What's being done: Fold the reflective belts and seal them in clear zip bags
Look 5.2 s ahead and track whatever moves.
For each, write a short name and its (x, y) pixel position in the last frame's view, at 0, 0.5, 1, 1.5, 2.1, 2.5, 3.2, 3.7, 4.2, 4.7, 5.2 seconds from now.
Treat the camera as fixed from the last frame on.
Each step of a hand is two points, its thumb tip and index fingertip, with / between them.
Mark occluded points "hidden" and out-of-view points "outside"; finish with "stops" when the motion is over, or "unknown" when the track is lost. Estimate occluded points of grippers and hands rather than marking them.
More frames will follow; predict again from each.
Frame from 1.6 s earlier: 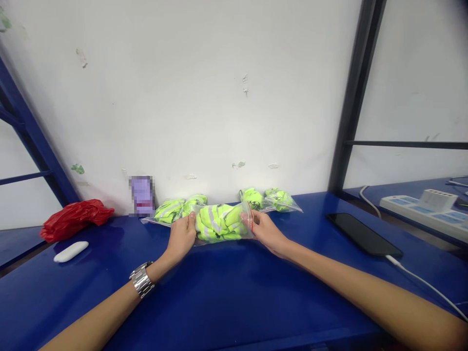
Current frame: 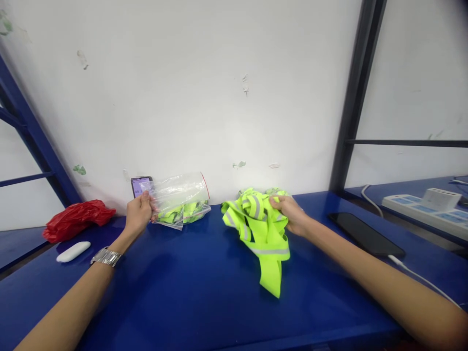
neon yellow reflective belt: (260, 230) (257, 240) (257, 262) (243, 244) (227, 225) (228, 224) (230, 218) (229, 224) (231, 230) (231, 228) (228, 226)
clear zip bag: (181, 192) (198, 193) (201, 191) stops
left hand: (149, 192)/(155, 201) (177, 185)/(171, 186) (237, 245)/(237, 224) (221, 196)/(220, 197) (213, 237)/(198, 248) (221, 251)/(223, 235) (228, 250)/(237, 228) (216, 246)/(216, 219) (217, 247)/(211, 217) (224, 255)/(226, 225) (236, 268)/(245, 258)
right hand: (267, 200)/(272, 204) (265, 214)/(269, 210) (263, 223)/(257, 222) (247, 221)/(244, 200) (266, 225)/(265, 229) (238, 240)/(227, 227) (237, 243)/(231, 239) (243, 245)/(236, 224) (247, 241)/(240, 207) (250, 247)/(233, 209) (242, 247)/(234, 221)

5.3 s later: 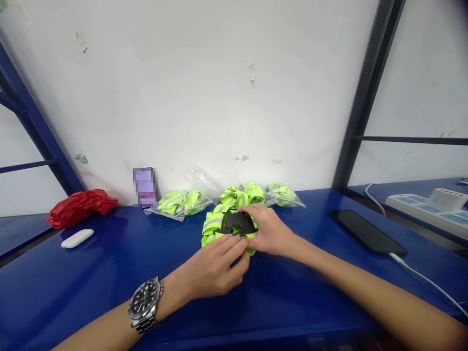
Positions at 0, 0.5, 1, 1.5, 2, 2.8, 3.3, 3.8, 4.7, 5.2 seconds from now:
neon yellow reflective belt: (230, 218) (233, 218) (235, 218) (235, 220) (230, 205) (241, 211) (233, 219) (236, 218) (241, 216) (239, 215)
left hand: (239, 262)/(247, 255) (240, 256)/(243, 253) (233, 229)/(235, 227) (226, 204)/(231, 204) (225, 189)/(226, 183) (231, 220)/(229, 206) (220, 243)/(228, 215) (226, 243)/(238, 222) (247, 257)/(249, 245) (244, 258)/(247, 254)
right hand: (243, 237)/(237, 213) (243, 225)/(239, 212) (240, 227)/(238, 217) (238, 236)/(235, 217) (229, 239)/(214, 235) (249, 205)/(249, 194) (239, 225)/(239, 217) (246, 231)/(248, 238) (235, 225)/(231, 232) (229, 255)/(231, 248)

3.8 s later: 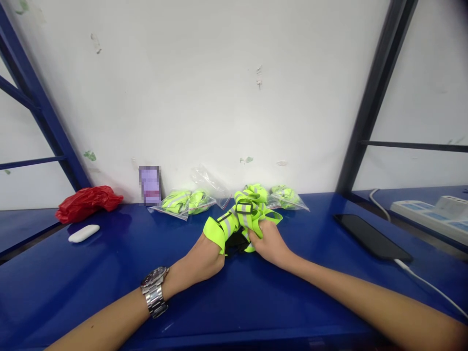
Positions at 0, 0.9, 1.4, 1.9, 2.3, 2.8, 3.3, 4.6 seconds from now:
neon yellow reflective belt: (241, 218) (246, 216) (244, 215) (243, 216) (243, 219) (244, 213) (238, 219) (241, 230)
left hand: (231, 243)/(243, 223) (251, 257)/(253, 245) (249, 258)/(251, 254) unknown
right hand: (250, 232)/(252, 239) (240, 225)/(237, 232) (234, 254)/(235, 248) (241, 247)/(246, 252) (238, 258)/(249, 252) (239, 256)/(248, 248) (241, 257)/(242, 245) (239, 238)/(239, 242)

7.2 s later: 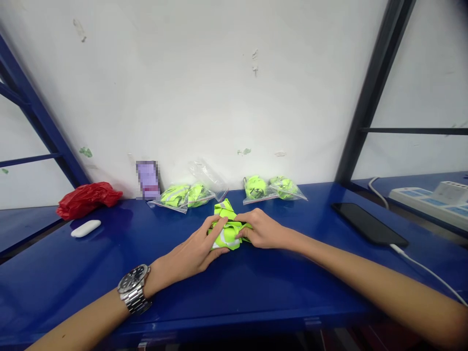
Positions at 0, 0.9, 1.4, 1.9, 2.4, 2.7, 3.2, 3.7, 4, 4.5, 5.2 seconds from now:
neon yellow reflective belt: (228, 227) (226, 232) (229, 234) (236, 236) (229, 231) (230, 229) (236, 225) (239, 225) (241, 217) (251, 232) (251, 242)
left hand: (224, 249)/(229, 219) (223, 218)/(221, 230) (233, 247)/(233, 220) (238, 227)/(233, 226) (227, 213)/(229, 212) (233, 247)/(229, 218) (225, 240)/(229, 224) (226, 234)/(230, 224) (225, 219)/(232, 208) (237, 225)/(245, 218) (238, 232)/(248, 223)
right hand: (239, 232)/(237, 233) (231, 252)/(223, 216) (234, 241)/(234, 225) (234, 222)/(244, 229) (228, 251)/(226, 216) (229, 247)/(228, 216) (227, 241)/(237, 229) (232, 236)/(236, 224) (243, 230)/(238, 199) (262, 256)/(245, 233) (256, 253)/(237, 237)

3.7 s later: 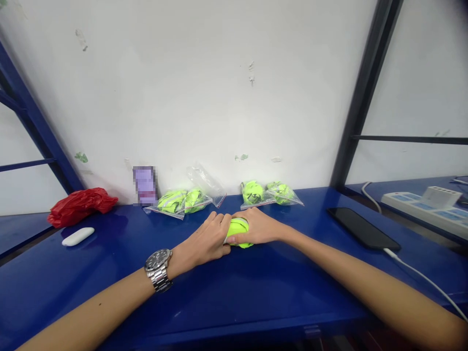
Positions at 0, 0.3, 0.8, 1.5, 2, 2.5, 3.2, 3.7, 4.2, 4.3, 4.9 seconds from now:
neon yellow reflective belt: (238, 231) (239, 224) (250, 239) (249, 249) (249, 249) (250, 219) (261, 203) (260, 212) (258, 229) (259, 229) (256, 234)
clear zip bag: (205, 181) (205, 181) (205, 181) (205, 181) (205, 181) (202, 183) (201, 229) (212, 233) (212, 221) (213, 221) (207, 215)
left hand: (224, 241)/(228, 230) (223, 226)/(230, 214) (235, 232)/(244, 224) (236, 239)/(246, 230) (227, 230)/(240, 226) (212, 207)/(220, 187) (223, 233)/(232, 226) (230, 258)/(233, 207) (228, 239)/(233, 203) (230, 240)/(233, 203) (231, 247)/(237, 206)
right hand: (231, 243)/(234, 230) (241, 236)/(236, 205) (261, 263)/(243, 240) (255, 261)/(235, 243) (252, 260)/(235, 245) (249, 231)/(242, 219) (259, 214)/(253, 203) (260, 224)/(251, 211) (265, 244)/(251, 230) (265, 245)/(250, 231) (262, 250)/(252, 239)

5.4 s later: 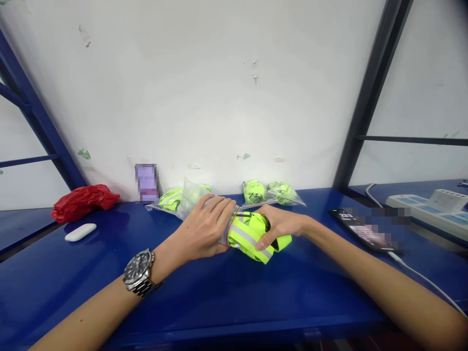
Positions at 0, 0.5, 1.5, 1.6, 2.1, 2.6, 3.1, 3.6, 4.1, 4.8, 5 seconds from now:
neon yellow reflective belt: (255, 235) (255, 239) (250, 243) (252, 244) (246, 242) (246, 241) (243, 240) (238, 229) (238, 233) (232, 229) (232, 228)
clear zip bag: (204, 210) (209, 206) (215, 205) (216, 207) (211, 209) (213, 210) (218, 222) (224, 224) (227, 227) stops
left hand: (229, 239)/(238, 207) (232, 235)/(246, 214) (238, 231)/(247, 218) (240, 231)/(248, 219) (234, 233)/(249, 217) (225, 232)/(242, 217) (234, 252)/(250, 220) (229, 238)/(236, 211) (229, 235)/(237, 213) (238, 241)/(246, 213) (242, 244)/(248, 213)
right hand: (261, 252)/(251, 238) (251, 255)/(236, 229) (241, 246)/(242, 233) (241, 243)/(243, 231) (242, 230)/(246, 230) (237, 232)/(244, 231) (237, 227)/(238, 230) (254, 232)/(239, 209) (240, 238)/(235, 208) (237, 227)/(236, 205) (237, 226)/(237, 205)

